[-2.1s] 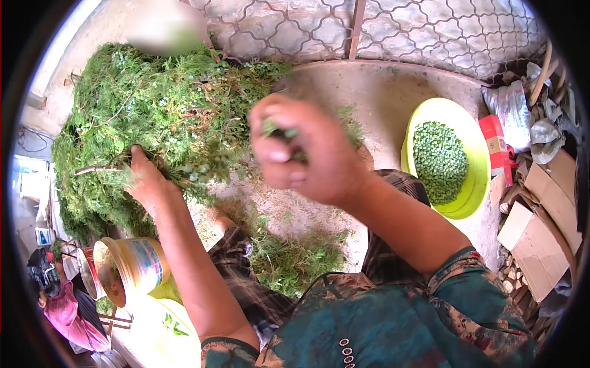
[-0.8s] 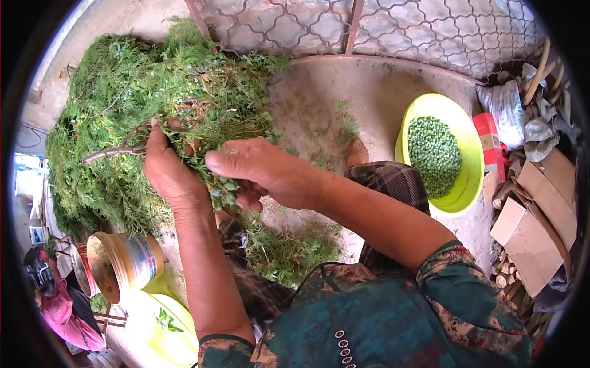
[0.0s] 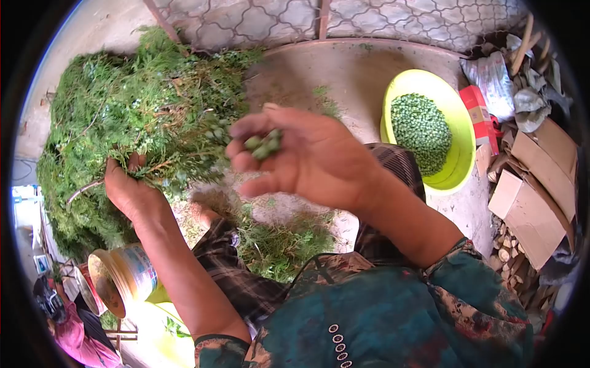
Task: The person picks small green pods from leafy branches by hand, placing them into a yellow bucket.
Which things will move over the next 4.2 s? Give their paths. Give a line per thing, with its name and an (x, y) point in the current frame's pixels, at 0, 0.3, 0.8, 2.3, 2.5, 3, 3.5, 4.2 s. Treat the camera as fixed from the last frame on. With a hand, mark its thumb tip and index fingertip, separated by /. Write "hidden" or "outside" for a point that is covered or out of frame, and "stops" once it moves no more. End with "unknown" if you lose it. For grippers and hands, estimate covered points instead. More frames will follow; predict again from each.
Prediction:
leafy cypress branch with pods: (166, 161) (172, 160) (168, 157) (167, 157) (167, 154) (177, 147) (178, 146) (190, 151)
left hand: (109, 160)/(118, 149) (127, 153)/(132, 145) (130, 140)/(140, 136) (123, 152)/(134, 146) (118, 149)/(133, 147) (121, 147)/(125, 132) (103, 161)/(108, 136) (126, 137)/(133, 118)
right hand: (270, 113)/(246, 129) (441, 114)/(442, 104) (191, 200)/(191, 161) (175, 187)/(182, 188) (176, 192)/(182, 185) (176, 196)/(192, 208) (434, 127)/(441, 109) (257, 145)/(259, 125)

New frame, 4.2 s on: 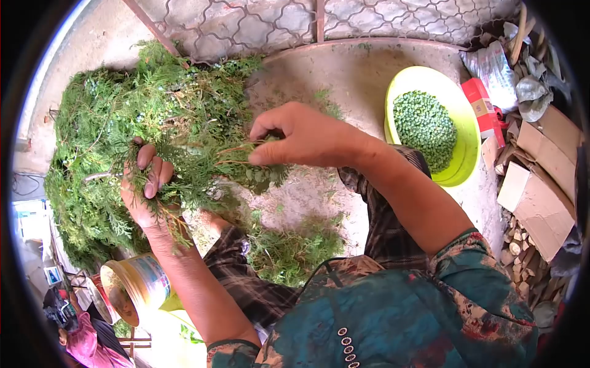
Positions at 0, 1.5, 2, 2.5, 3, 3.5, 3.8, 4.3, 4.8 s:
leafy cypress branch with pods: (194, 166) (247, 133) (232, 145) (248, 150) (222, 156) (204, 141) (205, 157) (215, 136) (213, 115)
left hand: (131, 156)/(137, 138) (242, 147)/(242, 167) (210, 132)/(221, 142) (214, 131)/(223, 139) (159, 146)/(166, 149) (156, 145)/(159, 130) (136, 154)/(141, 137) (178, 135)/(194, 156) (200, 125)/(211, 123)
right hand: (257, 158)/(258, 137) (295, 33)/(293, 48) (236, 105)/(237, 127) (276, 84)/(276, 102) (383, 90)/(379, 89) (224, 186)/(224, 161) (216, 178)/(222, 178) (219, 148)/(219, 148) (216, 134)/(217, 137)

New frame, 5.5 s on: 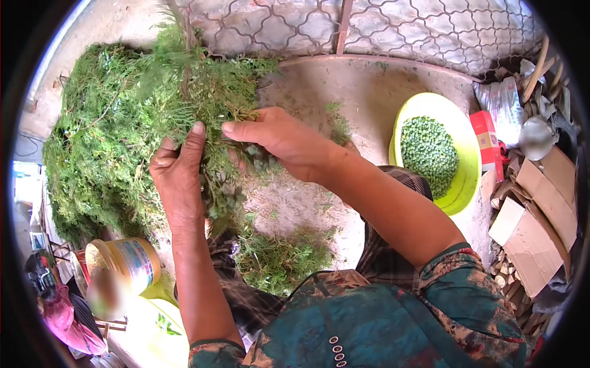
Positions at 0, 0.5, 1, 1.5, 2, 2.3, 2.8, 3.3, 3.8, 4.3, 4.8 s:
leafy cypress branch with pods: (201, 115) (207, 121) (205, 114) (177, 129) (174, 122) (172, 120) (175, 123) (174, 122) (180, 124) (182, 126) (176, 124)
handful of green pods: hidden hidden hidden (228, 166) (229, 175) (232, 178) (236, 168) (233, 169) (233, 158) stops
left hand: (196, 123)/(198, 133) (197, 128)/(202, 142) (203, 133)/(199, 140) (173, 128)/(173, 138) (172, 127)/(173, 128) (175, 129)/(179, 138) (170, 127)/(177, 135) (171, 125)/(179, 139) (180, 127)/(181, 143) (180, 121)/(180, 140) (178, 121)/(178, 138)
right hand: (228, 121)/(223, 138) (225, 148)/(226, 158) (226, 150)/(236, 152) (224, 164)/(229, 180) (228, 131)/(216, 162) (220, 152)/(214, 167) (230, 138)/(228, 149) (234, 129)/(221, 162) (219, 170)/(225, 151) (234, 150)/(223, 150) (236, 160)/(226, 161)

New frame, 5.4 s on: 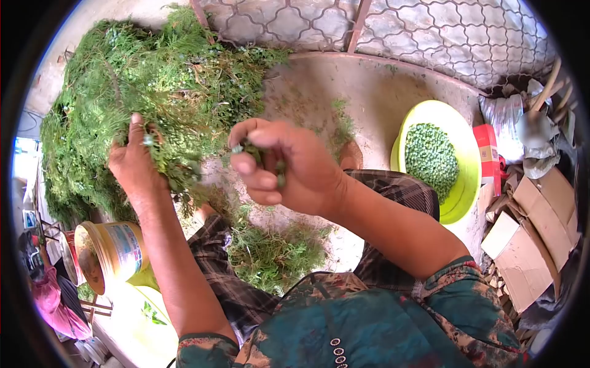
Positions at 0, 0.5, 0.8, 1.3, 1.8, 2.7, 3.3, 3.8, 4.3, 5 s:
leafy cypress branch with pods: (143, 124) (167, 114) (211, 86) (267, 97) (247, 108) (239, 100) (187, 113) (205, 126) (188, 121) (187, 131)
handful of green pods: (256, 156) (255, 144) (270, 126) (284, 143) (270, 137) (271, 145) (269, 159) hidden hidden hidden
left hand: (135, 115)/(142, 128) (154, 112)/(160, 123) (222, 122)/(204, 103) (275, 136)/(277, 135) (245, 112)/(249, 130) (239, 112)/(239, 130) (179, 107)/(186, 120) (180, 109)/(188, 117) (174, 105)/(180, 124) (154, 116)/(165, 121)
right hand: (257, 132)/(242, 141) (272, 107)/(233, 129) (286, 96)/(249, 111) (280, 113)/(271, 135) (268, 111)/(265, 133) (259, 127)/(258, 144) (258, 139)/(253, 153) (449, 161)/(453, 156) (222, 172)/(224, 158) (246, 131)/(244, 133)

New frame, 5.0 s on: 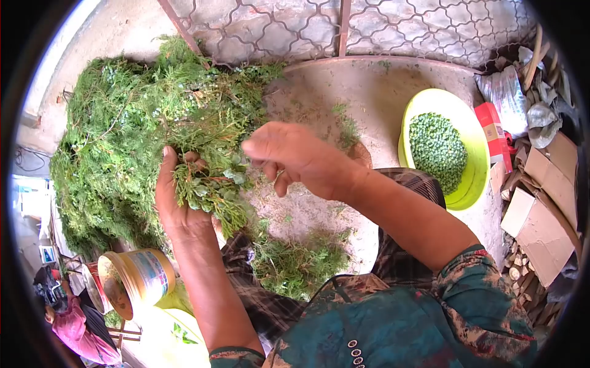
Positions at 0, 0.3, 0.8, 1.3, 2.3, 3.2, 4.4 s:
leafy cypress branch with pods: (198, 156) (198, 154) (192, 153) (151, 172) (154, 160) (181, 150) (189, 151)
handful of green pods: (233, 177) (236, 175) (237, 180) (253, 163) (246, 206) hidden (220, 191)
left hand: (166, 146)/(176, 149) (168, 145)/(177, 149) (161, 147)/(174, 154) (134, 167)/(140, 173) (135, 165)/(140, 160) (154, 143)/(165, 153) (164, 146)/(175, 153)
right hand: (251, 150)/(250, 152) (224, 188)/(231, 168) (228, 173)/(229, 181) (228, 173)/(238, 170) (233, 184)/(233, 195) (225, 193)/(224, 176) (225, 197)/(223, 180)

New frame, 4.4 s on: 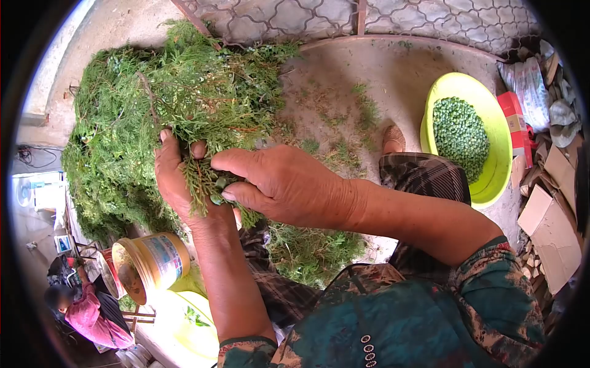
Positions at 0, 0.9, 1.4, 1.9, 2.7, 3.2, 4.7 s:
leafy cypress branch with pods: (194, 138) (207, 127) (201, 136) (205, 129) (215, 127) (211, 131) (231, 123)
handful of green pods: (226, 182) (276, 126) (306, 107) hidden hidden hidden hidden
left hand: (165, 135)/(178, 141) (202, 122)/(193, 114) (199, 127)/(188, 127) (203, 120)/(193, 121) (203, 117)/(193, 118) (205, 118)/(196, 117) (245, 116)/(237, 115)
right hand: (232, 190)/(230, 170) (264, 107)/(263, 117) (294, 68)/(295, 93) (263, 131)/(274, 122) (444, 105)/(443, 102) (278, 135)/(287, 128) (260, 139)/(271, 116)

